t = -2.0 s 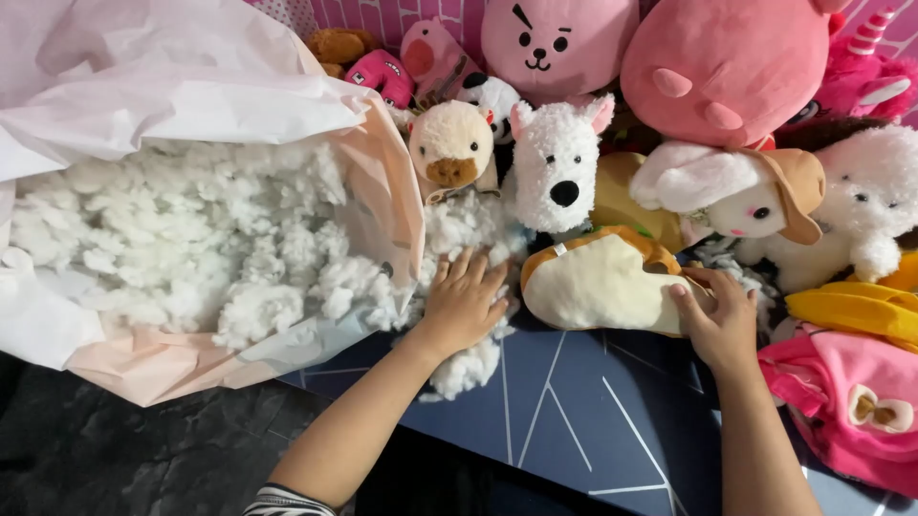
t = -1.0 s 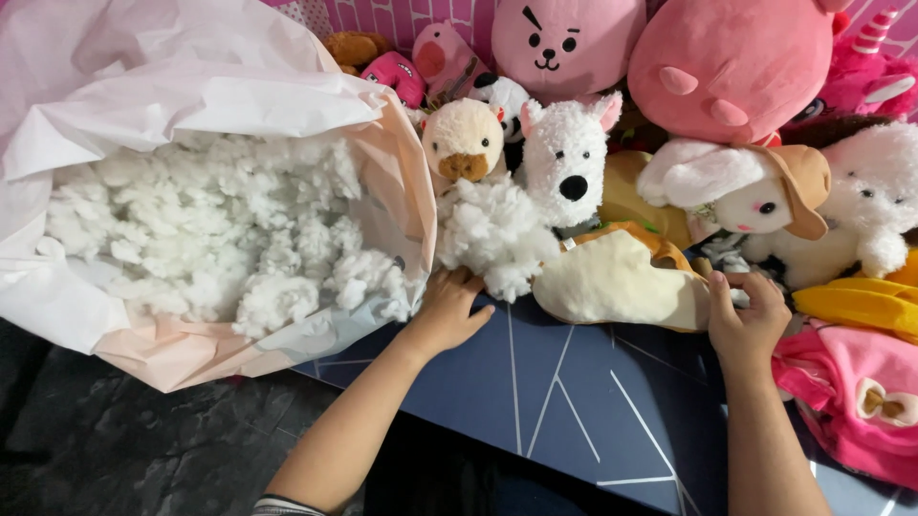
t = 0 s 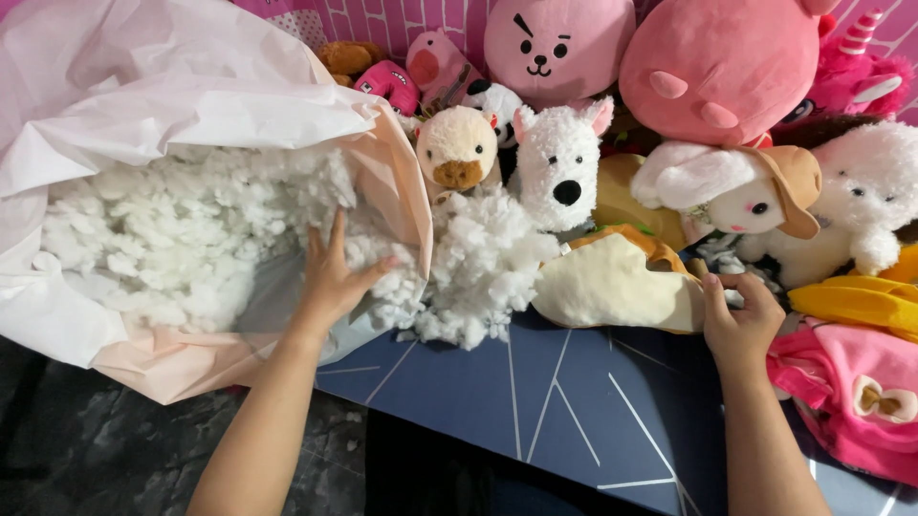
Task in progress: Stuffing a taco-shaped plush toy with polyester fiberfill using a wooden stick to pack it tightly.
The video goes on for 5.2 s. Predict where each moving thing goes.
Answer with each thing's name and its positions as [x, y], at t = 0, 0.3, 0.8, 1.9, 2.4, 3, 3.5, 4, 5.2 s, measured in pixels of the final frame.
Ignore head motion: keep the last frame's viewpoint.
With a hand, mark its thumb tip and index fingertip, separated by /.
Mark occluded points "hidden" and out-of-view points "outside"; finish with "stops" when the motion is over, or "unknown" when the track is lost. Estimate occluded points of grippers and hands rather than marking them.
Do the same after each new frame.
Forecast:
handful of white fiberfill: [373, 265] [373, 258] [338, 223] [476, 229] hidden hidden hidden hidden hidden
left hand: [393, 259]/[338, 206] [377, 272]/[370, 237] [347, 240]/[329, 220] [522, 287]/[509, 240] [395, 258]/[394, 235] [252, 258]/[263, 237] [256, 281]/[267, 256] [237, 226]/[233, 233] [527, 299]/[514, 256]
right hand: [715, 276]/[716, 289] [712, 275]/[712, 287] [712, 277]/[714, 289] [713, 277]/[712, 290] [714, 276]/[714, 291] [715, 275]/[713, 286] [713, 275]/[710, 287] [712, 274]/[708, 285] [677, 287]/[698, 265]

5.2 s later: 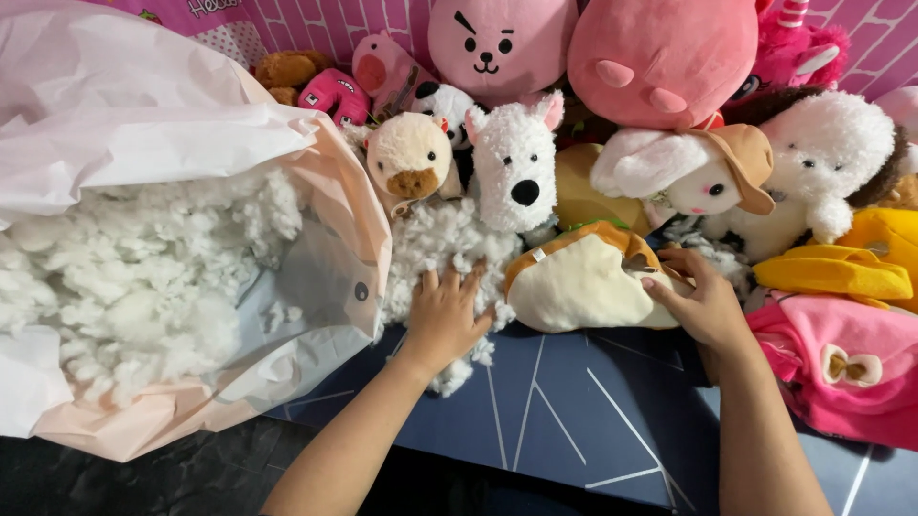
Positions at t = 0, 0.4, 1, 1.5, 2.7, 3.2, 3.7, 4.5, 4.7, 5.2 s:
taco-shaped plush toy: [591, 281] [606, 286] [594, 377] [593, 373] [574, 390] [571, 394] [568, 400] [570, 401] [559, 390] [527, 368]
pile of white fiberfill: [448, 265] [452, 269] [455, 275] [459, 267] [529, 261] [528, 278] [557, 279] [535, 279] stops
left hand: [494, 307]/[477, 263] [497, 302]/[480, 256] [501, 304]/[495, 247] [477, 361]/[466, 292] [559, 318]/[570, 266] [505, 282]/[511, 246] [538, 298]/[540, 260] [529, 465]/[509, 369] [502, 421]/[496, 355] [456, 396]/[444, 349]
right hand: [641, 279]/[660, 254] [655, 286]/[665, 264] [696, 354]/[687, 335] [762, 348]/[747, 353] [658, 388]/[652, 371] [657, 386]/[652, 371] [650, 386]/[650, 374] [644, 386]/[653, 373] [632, 391]/[641, 374] [601, 295]/[575, 282]

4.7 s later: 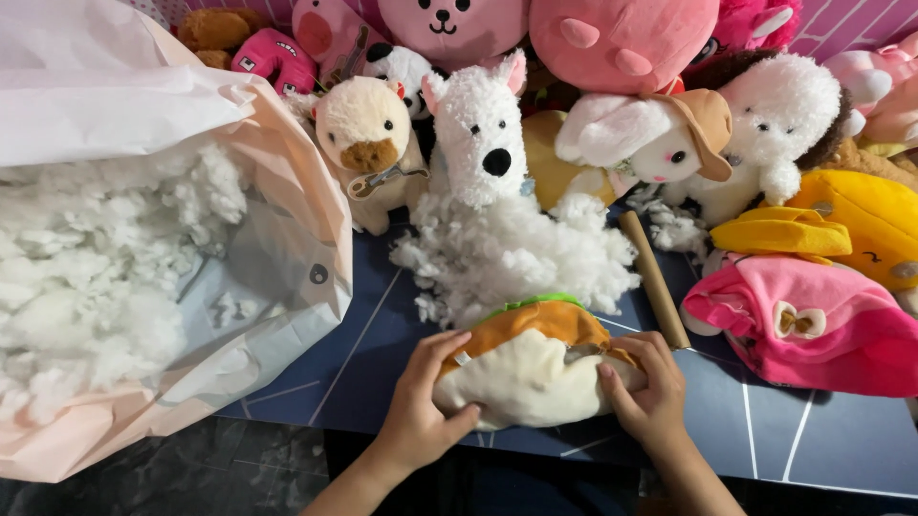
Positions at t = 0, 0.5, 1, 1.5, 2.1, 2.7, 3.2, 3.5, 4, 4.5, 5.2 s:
taco-shaped plush toy: [534, 367] [500, 347] [495, 355] [484, 361] [480, 372] [480, 370] [477, 365] [476, 369] [475, 384] [462, 410] [464, 350]
wooden stick: [654, 281] [654, 281] [654, 281] [654, 281] [654, 281] [654, 281] [667, 303] [702, 315] [738, 295] [459, 332] [610, 300]
pile of white fiberfill: [514, 258] [514, 258] [503, 244] [529, 241] [533, 241] [544, 244] [538, 254] [538, 254] [538, 254] [538, 254] [600, 233]
left hand: [477, 403]/[468, 336] [429, 381]/[413, 334] [415, 380]/[402, 340] [398, 379]/[387, 346] [392, 381]/[382, 351] [391, 381]/[382, 352] [389, 385]/[383, 351] [391, 388]/[387, 356] [380, 376]/[372, 362] [355, 392]/[352, 371] [371, 384]/[367, 353]
right hand: [604, 362]/[611, 344] [573, 268]/[546, 257] [554, 277]/[540, 264] [607, 260]/[589, 237] [488, 297]/[480, 257] [526, 285]/[517, 259] [653, 317]/[693, 288] [701, 316]/[713, 303] [774, 364]/[775, 343] [506, 364]/[497, 360] [600, 307]/[599, 286]

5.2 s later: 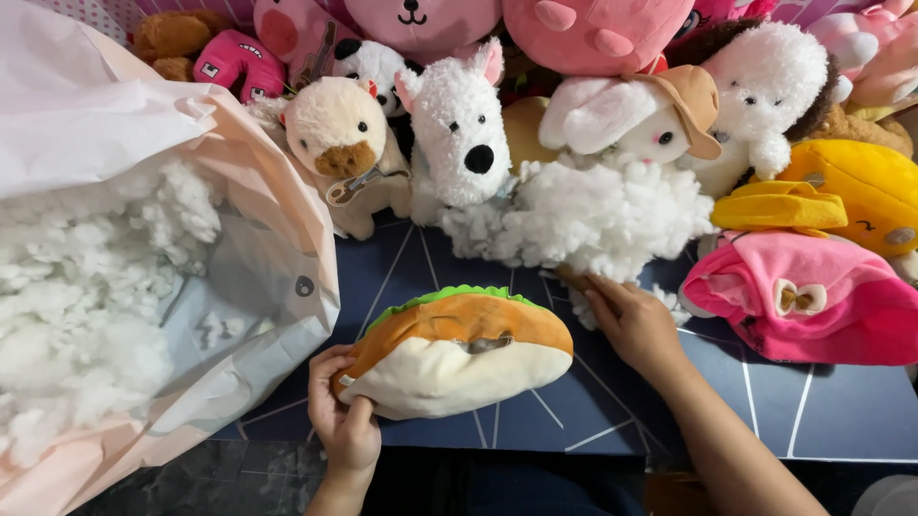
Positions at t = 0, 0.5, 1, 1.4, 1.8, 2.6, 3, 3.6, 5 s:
taco-shaped plush toy: [456, 354] [458, 349] [460, 349] [466, 336] [466, 332] [491, 313] [496, 312] [493, 315] [488, 306]
wooden stick: [602, 291] [603, 285] [708, 307] [716, 320] [686, 314] [706, 345] stops
pile of white fiberfill: [588, 222] [584, 224] [583, 244] [583, 244] [583, 244] [586, 218] stops
left hand: [363, 397]/[356, 367] [374, 392]/[369, 352] [376, 392]/[369, 350] [382, 371]/[379, 334] [381, 369]/[380, 330] [430, 352]/[396, 308] [432, 348]/[400, 303] [431, 352]/[398, 305] [424, 341]/[395, 295]
right hand: [593, 299]/[590, 276] [620, 290]/[630, 276] [793, 311]/[794, 312] [761, 338]/[768, 338] [657, 359]/[681, 325] [596, 285]/[602, 260] [605, 281]/[598, 261] [600, 278]/[600, 259] [607, 290]/[596, 270]

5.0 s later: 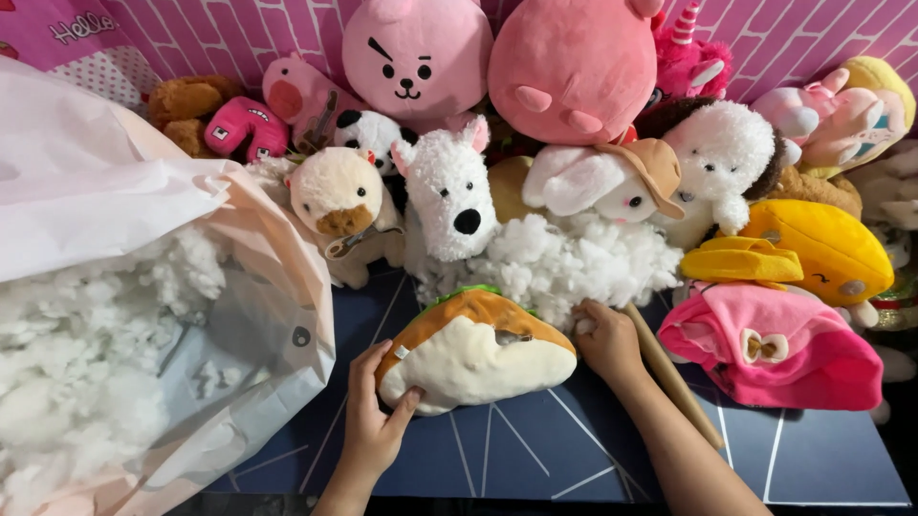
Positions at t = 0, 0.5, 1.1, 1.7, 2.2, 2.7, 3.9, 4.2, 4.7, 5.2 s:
left hand: [415, 388]/[388, 344] [412, 376]/[392, 328] [427, 311]/[428, 285] [418, 320]/[415, 309] [416, 318]/[417, 309] [414, 320]/[415, 313] [409, 324]/[410, 318] [407, 327]/[409, 320] [393, 330]/[393, 330] [395, 327]/[393, 327]
right hand: [588, 331]/[577, 312] [575, 332]/[584, 304] [598, 321]/[597, 300] [586, 328]/[587, 311] [581, 337]/[571, 322] [583, 332]/[588, 324] [593, 329]/[593, 320] [574, 353]/[574, 329] [584, 333]/[580, 319] [591, 319]/[588, 310]

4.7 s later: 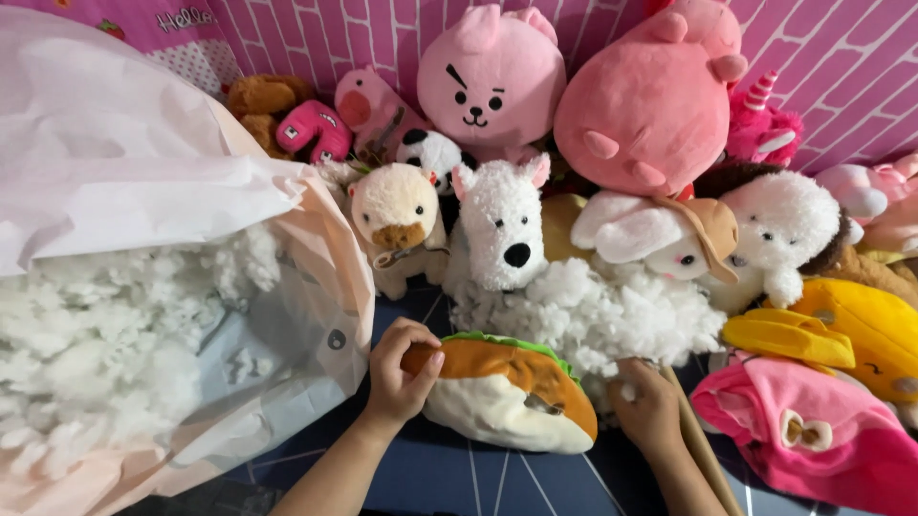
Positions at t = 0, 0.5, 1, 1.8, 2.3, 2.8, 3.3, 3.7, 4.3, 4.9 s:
small tuft of white fiberfill: hidden hidden hidden hidden hidden hidden [663, 360] [684, 375] [709, 345] [664, 325]
right hand: [617, 381]/[615, 367] [629, 369]/[627, 360] [628, 379]/[618, 368] [615, 404]/[606, 361] [613, 386]/[616, 363] [629, 376]/[643, 404] [653, 368]/[662, 364] [703, 373]/[708, 366] [730, 336]/[736, 325] [669, 332]/[686, 302]

